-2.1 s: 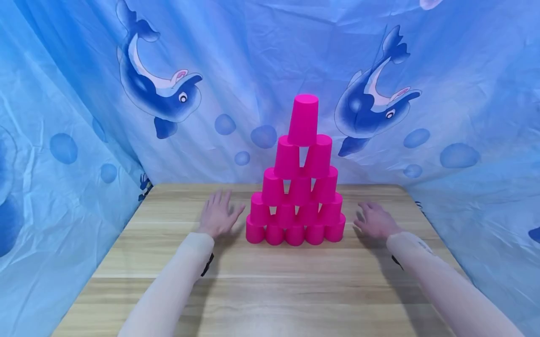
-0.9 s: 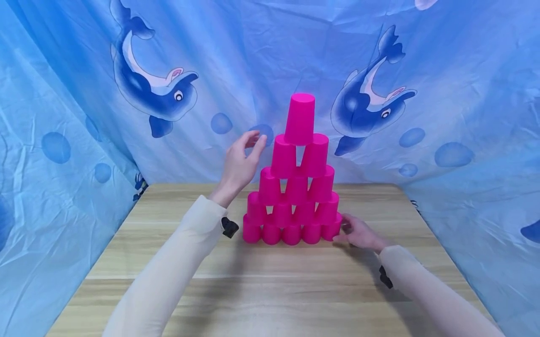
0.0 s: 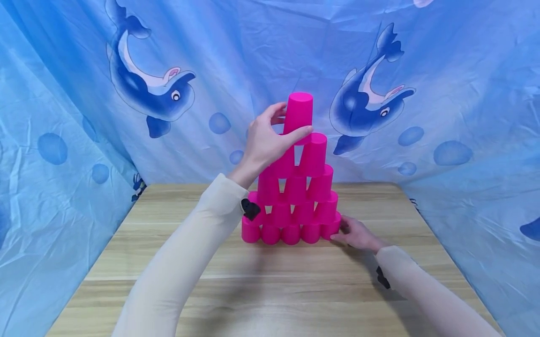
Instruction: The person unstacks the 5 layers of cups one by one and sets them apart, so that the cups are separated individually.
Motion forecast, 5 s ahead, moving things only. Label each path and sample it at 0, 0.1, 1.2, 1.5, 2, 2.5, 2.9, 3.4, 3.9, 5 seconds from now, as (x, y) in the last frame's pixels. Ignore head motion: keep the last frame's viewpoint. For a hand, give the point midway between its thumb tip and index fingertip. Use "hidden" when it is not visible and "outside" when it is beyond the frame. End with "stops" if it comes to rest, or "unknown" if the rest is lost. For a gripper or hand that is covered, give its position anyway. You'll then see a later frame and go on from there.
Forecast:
pink plastic cup: (299, 118) (299, 118) (263, 106) (233, 127) (197, 176) (164, 202) (149, 213) (134, 220) (131, 220) (130, 218)
left hand: (293, 113) (295, 114) (259, 106) (228, 126) (191, 176) (156, 201) (139, 213) (122, 221) (119, 224) (125, 236)

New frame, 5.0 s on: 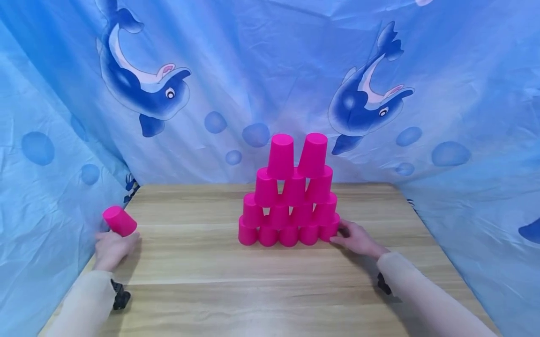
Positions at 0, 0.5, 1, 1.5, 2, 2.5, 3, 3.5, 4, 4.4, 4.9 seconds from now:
pink plastic cup: (281, 156) (281, 156) (281, 156) (281, 156) (280, 154) (249, 145) (213, 161) (188, 192) (170, 218) (159, 224) (150, 222)
left hand: (116, 239) (166, 227) (237, 173) (275, 158) (277, 153) (246, 144) (208, 160) (180, 191) (160, 218) (149, 225) (139, 224)

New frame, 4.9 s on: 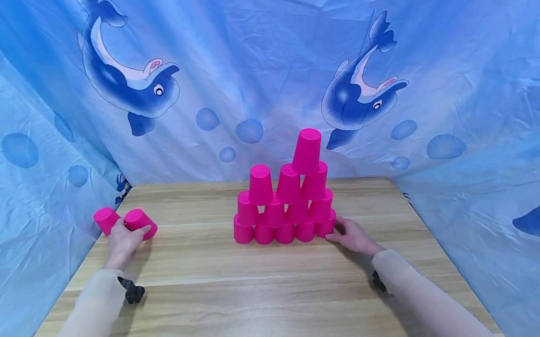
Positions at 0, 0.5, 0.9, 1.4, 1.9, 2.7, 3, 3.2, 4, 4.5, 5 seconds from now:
pink plastic cup: (307, 151) (307, 151) (307, 151) (307, 151) (307, 151) (307, 151) (306, 150) (306, 151) (274, 140) (221, 148) (191, 186)
left hand: (130, 226) (124, 226) (122, 225) (121, 220) (182, 170) (283, 144) (302, 143) (304, 143) (268, 135) (214, 144) (182, 183)

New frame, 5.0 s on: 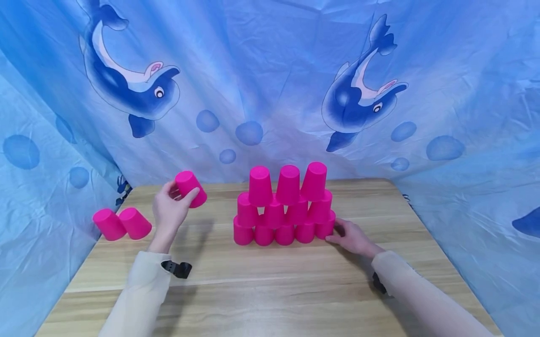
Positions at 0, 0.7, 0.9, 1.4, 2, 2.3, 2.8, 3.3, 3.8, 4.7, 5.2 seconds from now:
pink plastic cup: (192, 188) (170, 216) (169, 218) (165, 220) (162, 221) stops
pink plastic cup: (261, 185) (261, 185) (261, 185) (261, 185) (261, 185) (261, 185) (261, 185) (261, 185) (262, 188) (224, 184) (202, 202)
left hand: (182, 185) (157, 213) (155, 215) (150, 217) (147, 219) (146, 210) (197, 181) (252, 182) (258, 182) (218, 178) (196, 198)

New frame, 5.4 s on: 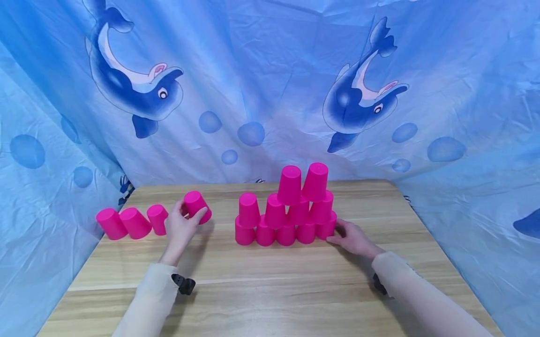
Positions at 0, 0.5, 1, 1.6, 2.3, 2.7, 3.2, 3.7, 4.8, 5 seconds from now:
pink plastic cup: (197, 207) (188, 219) (186, 220) stops
pink plastic cup: (289, 185) (289, 185) (289, 185) (289, 185) (289, 185) (289, 185) (290, 185) (289, 183) (227, 179) (221, 186)
left hand: (190, 205) (179, 217) (175, 219) (173, 212) (230, 180) (270, 179) (287, 179) (287, 177) (220, 172) (213, 180)

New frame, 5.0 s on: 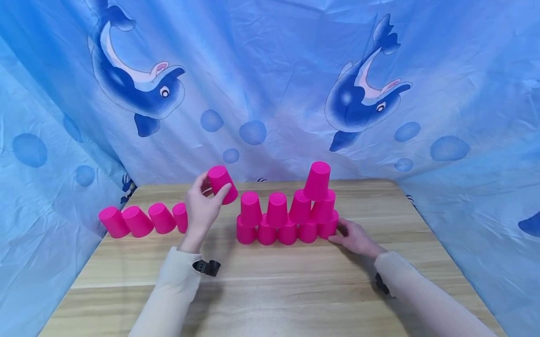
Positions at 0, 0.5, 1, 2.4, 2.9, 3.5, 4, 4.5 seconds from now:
pink plastic cup: (223, 184) (215, 203) (211, 214) stops
left hand: (215, 178) (207, 199) (202, 210) (199, 203) (222, 175) (285, 171) (314, 173) (315, 172)

